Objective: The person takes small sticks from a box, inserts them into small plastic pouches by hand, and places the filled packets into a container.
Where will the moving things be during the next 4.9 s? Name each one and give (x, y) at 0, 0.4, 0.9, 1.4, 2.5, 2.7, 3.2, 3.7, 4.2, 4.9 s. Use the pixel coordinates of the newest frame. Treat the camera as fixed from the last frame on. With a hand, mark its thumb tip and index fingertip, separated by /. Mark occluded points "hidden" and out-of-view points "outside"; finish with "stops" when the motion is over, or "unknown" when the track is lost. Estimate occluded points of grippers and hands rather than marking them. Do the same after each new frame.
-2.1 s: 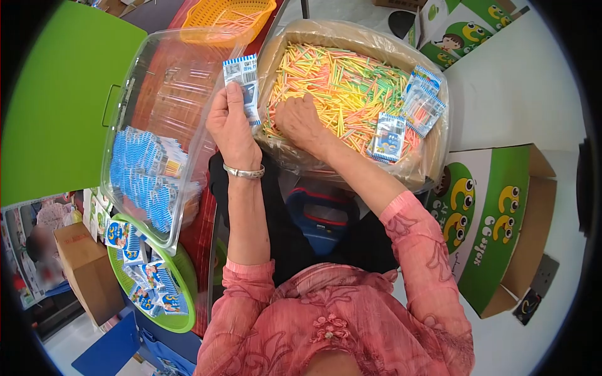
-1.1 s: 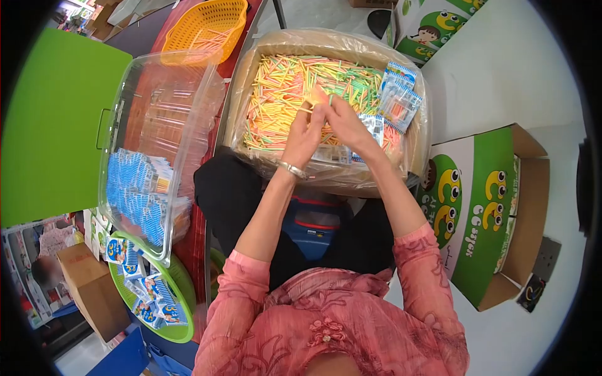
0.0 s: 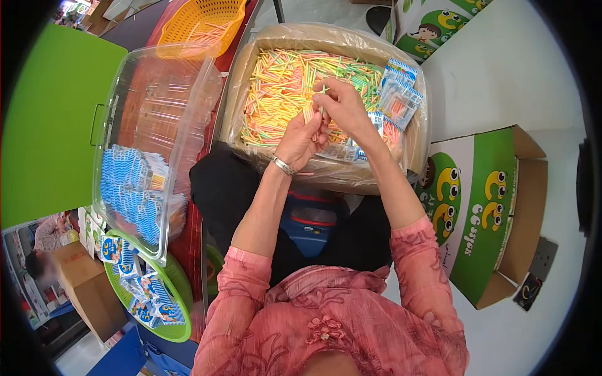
blue and white plastic pouch: (337, 152) (337, 152) (337, 152) (337, 152) (337, 152) (337, 152) (350, 153) (335, 133) (334, 127) (341, 140)
bunch of mostly pink sticks: (311, 119) (298, 117) (305, 117) (303, 125) (329, 130) (330, 127) (371, 126) (372, 127) (344, 133) (349, 138)
left hand: (317, 112)/(324, 117) (306, 108)/(311, 114) (311, 108)/(314, 112) (301, 107)/(311, 111) (345, 134)/(320, 99) (344, 133)/(331, 107) (342, 159)/(344, 142) (327, 120)/(329, 118) (328, 120)/(327, 121) (335, 127)/(338, 122)
right hand: (315, 98)/(317, 95) (313, 123)/(303, 90) (317, 135)/(306, 99) (323, 133)/(326, 113) (331, 128)/(325, 125) (336, 120)/(333, 122) (378, 118)/(377, 115) (380, 121)/(380, 119) (353, 123)/(350, 123) (356, 120)/(350, 121)

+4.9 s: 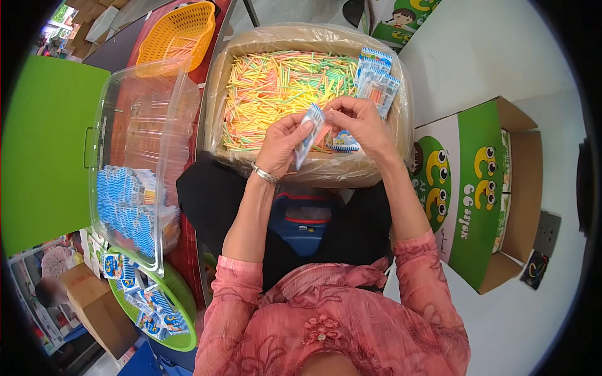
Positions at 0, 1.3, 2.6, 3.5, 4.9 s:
blue and white plastic pouch: (309, 135) (318, 132) (325, 142) (328, 123) (380, 97)
bunch of mostly pink sticks: (324, 133) (337, 102) (331, 121) (329, 127) hidden
right hand: (328, 113)/(323, 115) (350, 99)/(352, 93) (334, 112)/(334, 110) (335, 116)/(334, 108) (347, 129)/(346, 122)

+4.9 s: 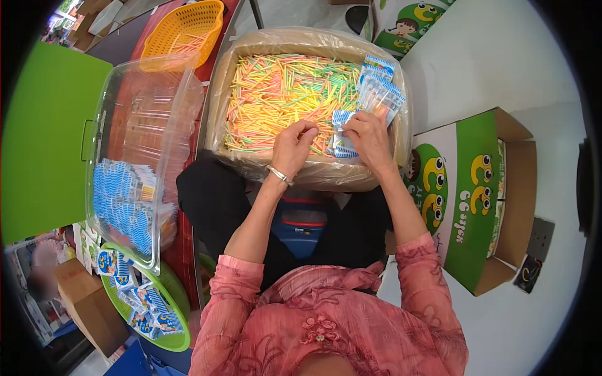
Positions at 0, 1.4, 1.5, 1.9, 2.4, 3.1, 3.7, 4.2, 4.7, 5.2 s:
blue and white plastic pouch: (344, 133) (306, 131) (303, 129) (296, 143) (285, 144) (271, 152) (237, 145) (240, 138) (240, 130) (272, 142)
left hand: (314, 131)/(315, 130) (300, 114)/(294, 95) (295, 110)/(289, 92) (292, 117)/(293, 104) (289, 118)/(287, 94) (291, 124)/(291, 112) (247, 99)/(256, 109) (250, 103)/(254, 99) (250, 103)/(253, 96) (284, 111)/(285, 104)
right hand: (348, 134)/(348, 127) (312, 108)/(300, 103) (306, 103)/(295, 100) (294, 106)/(294, 106) (298, 114)/(294, 106) (300, 119)/(301, 120) (283, 183)/(285, 183) (286, 181)/(289, 184) (313, 136)/(314, 135) (289, 103)/(293, 103)

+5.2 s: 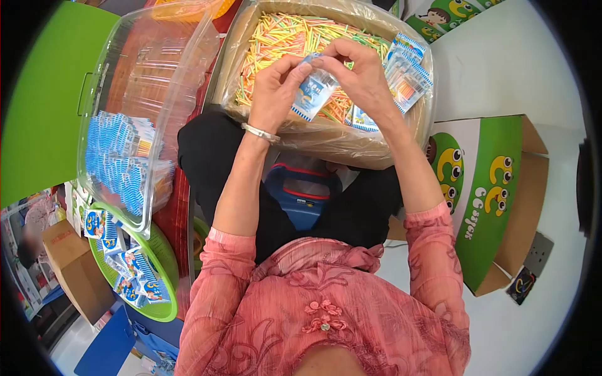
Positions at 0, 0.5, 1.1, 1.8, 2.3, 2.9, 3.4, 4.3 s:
blue and white plastic pouch: (314, 89) (295, 61) (300, 75) (317, 84) (310, 71) (209, 55) (214, 57) (255, 64)
left hand: (313, 69)/(313, 63) (282, 59)/(289, 65) (291, 68)/(295, 73) (314, 69)/(322, 73) (294, 65)/(303, 73) (197, 64)/(212, 58) (203, 64)/(216, 59) (243, 64)/(257, 67)
right hand: (321, 60)/(324, 62) (331, 87)/(341, 94) outside (321, 62)/(330, 69) (324, 59)/(325, 69) (266, 70)/(264, 66) (263, 71)/(266, 70) (271, 91)/(282, 89)

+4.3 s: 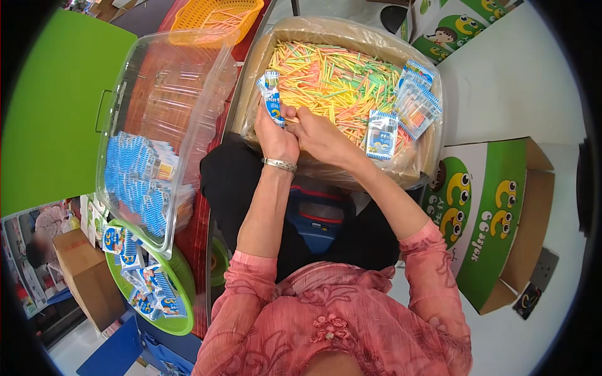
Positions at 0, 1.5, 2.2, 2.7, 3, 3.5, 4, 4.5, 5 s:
blue and white plastic pouch: (273, 97) (261, 102) (281, 94) (290, 101) (283, 101) (295, 100) (332, 105) (347, 113) (357, 127)
bunch of mostly yellow sticks: (290, 119) (289, 128) (301, 132) (309, 119) (309, 121) (320, 115) (373, 87) (363, 98) (353, 124)
left hand: (261, 96)/(275, 99) (251, 103)/(265, 101) (269, 93)/(284, 96) (291, 102)/(298, 107) (286, 107)/(294, 106) (297, 103)/(309, 104) (321, 102)/(329, 108) (335, 110)/(340, 108) (343, 113)/(348, 107)
right hand: (289, 124)/(299, 120) (304, 116)/(308, 116) (303, 125)/(313, 136) (304, 127)/(317, 99) (306, 133)/(316, 106) (322, 120)/(323, 113) (396, 90)/(393, 84) (381, 103)/(382, 97) (363, 110)/(364, 103)

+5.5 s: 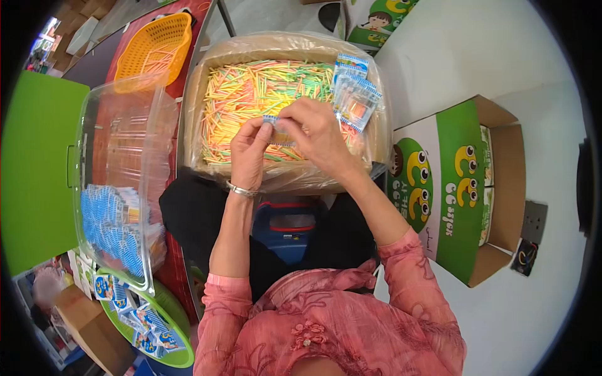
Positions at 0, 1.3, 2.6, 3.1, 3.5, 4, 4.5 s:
blue and white plastic pouch: (279, 131) (352, 103) stops
blue and white plastic pouch: hidden (317, 136) (208, 124) (184, 127) (194, 124) (273, 135) (282, 142)
bunch of mostly yellow sticks: (281, 137) (355, 116) (355, 116) (355, 116) (355, 116) hidden hidden
bunch of mostly yellow sticks: hidden hidden hidden hidden (235, 116) (298, 102) (302, 121)
left hand: (268, 126)/(271, 119) (286, 136)/(287, 131) (196, 121)/(204, 126) (174, 129)/(184, 127) (186, 126)/(193, 124) (262, 130)/(264, 124) (271, 134)/(272, 127)
right hand: (282, 126)/(286, 122) (316, 138)/(314, 128) (241, 122)/(244, 120) (227, 130)/(230, 128) (248, 123)/(253, 124) (310, 109)/(317, 109) (317, 131)/(320, 127)

